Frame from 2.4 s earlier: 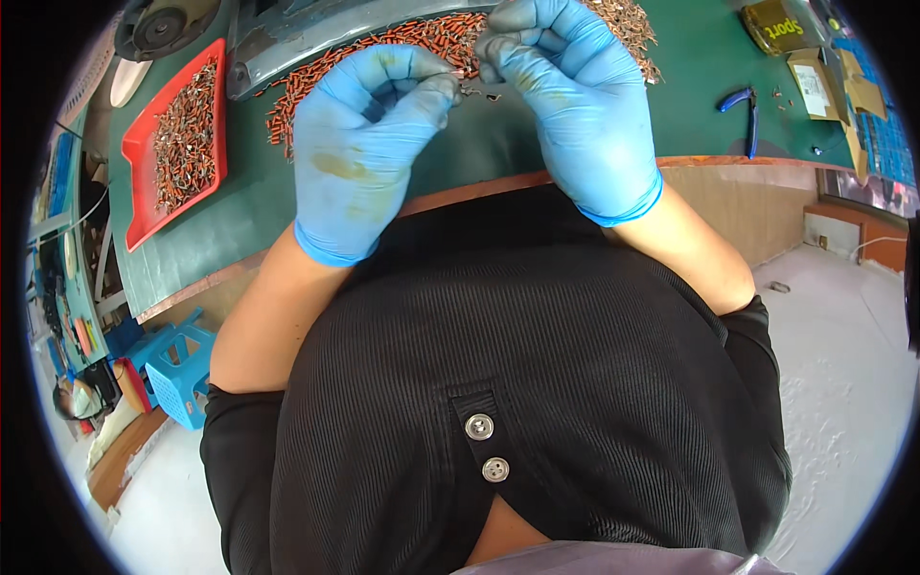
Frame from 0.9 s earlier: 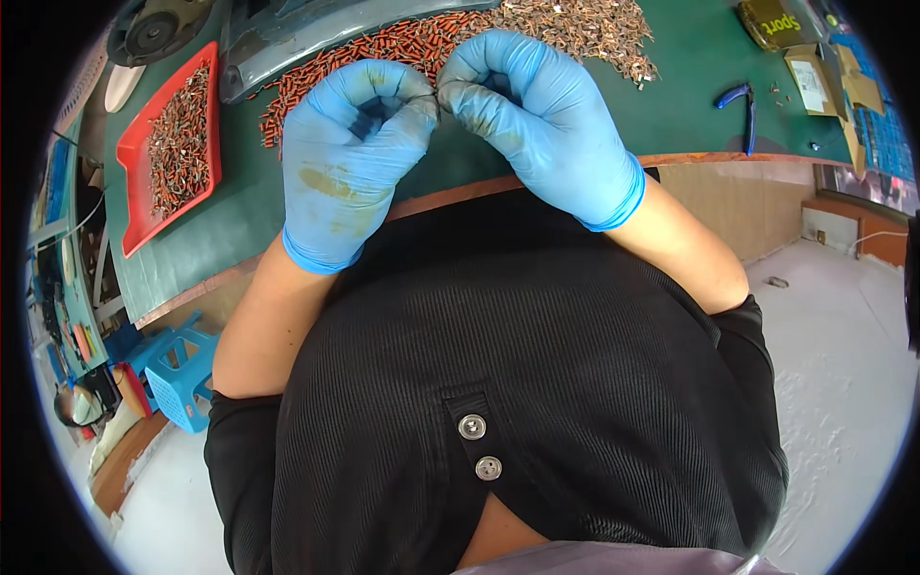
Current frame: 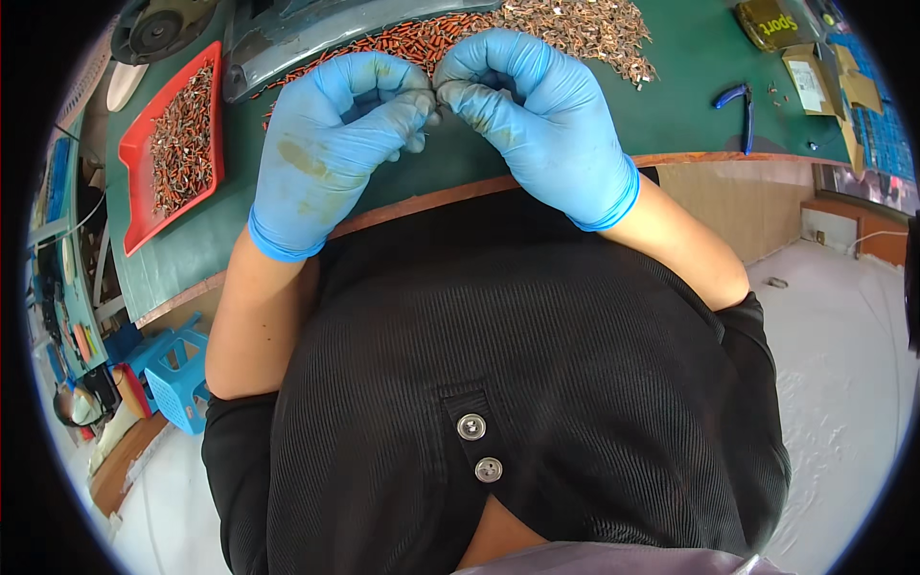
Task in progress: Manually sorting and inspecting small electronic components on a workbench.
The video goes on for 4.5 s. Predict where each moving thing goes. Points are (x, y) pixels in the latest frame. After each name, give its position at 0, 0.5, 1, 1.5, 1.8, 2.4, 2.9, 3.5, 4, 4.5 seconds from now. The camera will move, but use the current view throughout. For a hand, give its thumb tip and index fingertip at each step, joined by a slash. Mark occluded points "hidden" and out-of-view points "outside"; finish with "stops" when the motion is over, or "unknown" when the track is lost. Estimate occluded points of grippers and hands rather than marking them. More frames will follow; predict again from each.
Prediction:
small copper terminal piece: (433, 92) (437, 75) (438, 76) (425, 76) (435, 96) (442, 93) (394, 9) outside outside outside
small orange coil component: hidden hidden hidden hidden hidden hidden (391, 27) outside outside outside
left hand: (417, 101)/(423, 88) (418, 101)/(426, 82) (434, 100)/(433, 77) (395, 89)/(399, 69) (371, 71)/(375, 58) (399, 127)/(400, 117) (379, 38)/(372, 27) outside outside outside
right hand: (447, 94)/(440, 84) (454, 69)/(448, 62) (451, 86)/(444, 72) (436, 93)/(432, 92) (444, 104)/(442, 96) (454, 103)/(453, 85) (399, 20)/(406, 12) outside outside outside

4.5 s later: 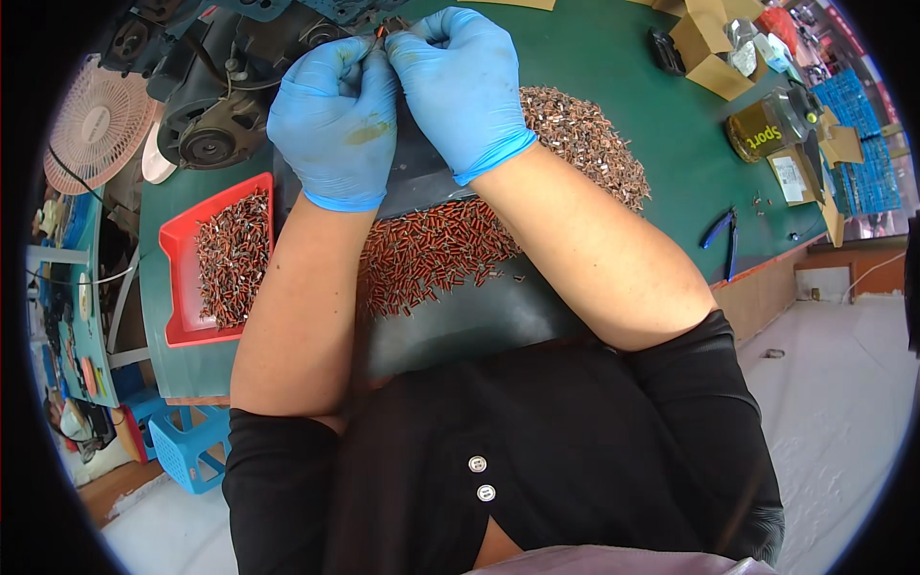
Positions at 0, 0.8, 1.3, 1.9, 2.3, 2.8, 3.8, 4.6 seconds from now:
small copper terminal piece: hidden hidden hidden (506, 250) (495, 255) (486, 269) (487, 258) (495, 262)
left hand: (376, 50)/(366, 46) (266, 108)/(253, 96) (295, 205)/(286, 187) (500, 266)/(485, 246) (481, 269)/(477, 262) (472, 278)/(469, 267) (435, 267)/(435, 255) (431, 267)/(431, 260)
right hand: (394, 40)/(409, 45) (527, 187)/(525, 175) (519, 253)/(521, 237) (530, 252)/(518, 238) (501, 264)/(488, 251) (500, 278)/(478, 266) (491, 269)/(496, 254) (498, 269)/(500, 260)

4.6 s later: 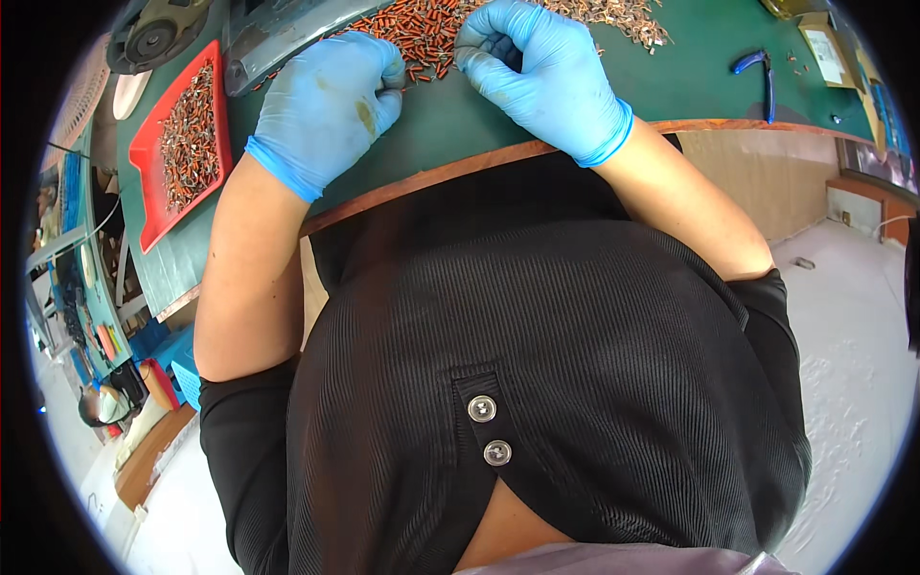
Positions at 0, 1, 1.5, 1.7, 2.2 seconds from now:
small copper terminal piece: (457, 52) outside outside stops
small orange coil component: hidden (378, 9) outside stops
left hand: (391, 89)/(390, 80) (364, 29)/(364, 16) outside outside outside
right hand: (463, 61)/(463, 49) outside outside stops

